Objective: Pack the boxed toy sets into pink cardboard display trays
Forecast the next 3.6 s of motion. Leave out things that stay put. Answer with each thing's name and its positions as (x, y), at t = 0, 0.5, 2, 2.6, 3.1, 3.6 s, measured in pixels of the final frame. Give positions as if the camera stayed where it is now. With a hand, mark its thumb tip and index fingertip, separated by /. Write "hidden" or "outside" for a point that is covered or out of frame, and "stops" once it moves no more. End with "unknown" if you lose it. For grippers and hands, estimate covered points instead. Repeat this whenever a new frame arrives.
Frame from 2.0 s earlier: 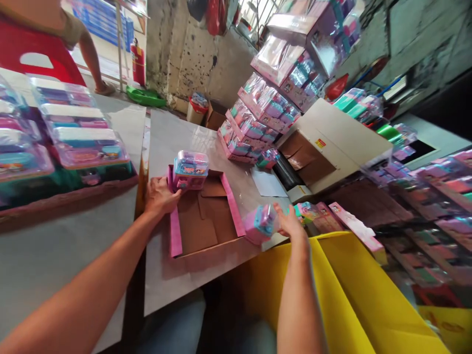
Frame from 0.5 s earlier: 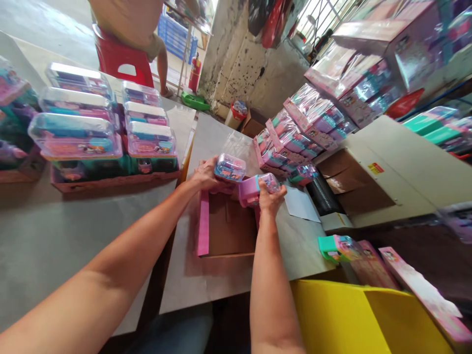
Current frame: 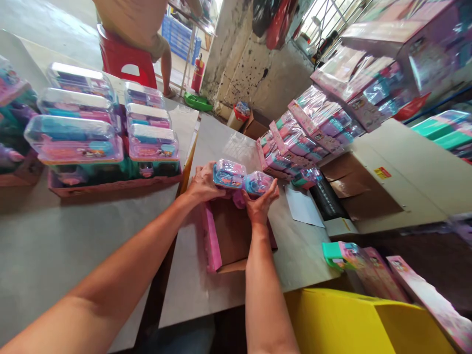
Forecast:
pink cardboard display tray: (236, 231) (236, 233) (238, 229) (237, 233) (226, 230) (221, 230)
left hand: (225, 193)/(220, 167) (225, 188)/(215, 167) (210, 202)/(207, 182) (221, 193)/(208, 181) (254, 198)/(262, 177) (253, 196)/(259, 173)
right hand: (242, 189)/(277, 181) (235, 193)/(273, 186) (224, 198)/(232, 192) (261, 203)/(264, 199) (262, 216)/(258, 215) (264, 220)/(258, 217)

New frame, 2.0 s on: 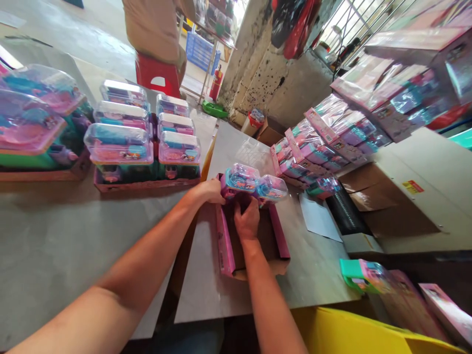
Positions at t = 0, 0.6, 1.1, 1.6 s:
pink cardboard display tray: (251, 234) (250, 237) (238, 234) (234, 233)
left hand: (225, 205)/(222, 185) (237, 197)/(225, 184) (268, 204)/(277, 183) (267, 202)/(274, 179)
right hand: (239, 201)/(246, 196) (276, 209)/(279, 205) (276, 222)/(271, 221) (277, 227)/(271, 223)

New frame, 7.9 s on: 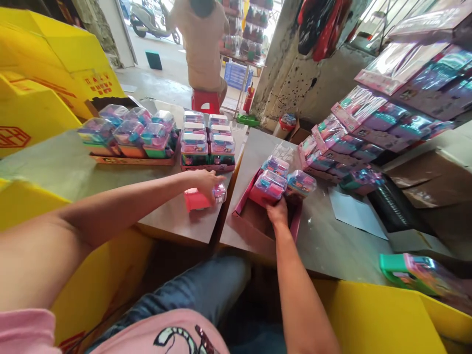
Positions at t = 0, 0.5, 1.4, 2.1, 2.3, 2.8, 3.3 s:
pink toy set with clear lid: (204, 197) (293, 220) (291, 201) (292, 203) (293, 199) (294, 201) (291, 198)
left hand: (212, 208)/(225, 179) (313, 230)/(292, 182) (291, 208)/(310, 188) (294, 207)/(315, 188) (278, 194)/(293, 182) (275, 192)/(288, 182) (274, 192)/(288, 180)
right hand: (265, 199)/(278, 193) (278, 232)/(322, 218) unknown

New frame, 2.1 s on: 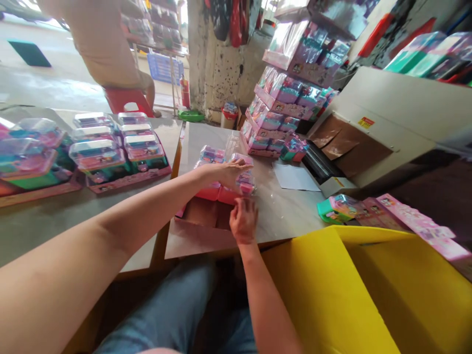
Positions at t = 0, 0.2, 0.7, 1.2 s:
pink toy set with clear lid: (209, 187) (208, 173) (204, 179) (202, 178)
left hand: (237, 191)/(251, 167) (219, 184)/(230, 167) (216, 183)/(226, 169) (215, 183)/(225, 167)
right hand: (238, 205)/(236, 197) (220, 203)/(213, 196) (223, 203)/(213, 197) (225, 187)/(227, 169)

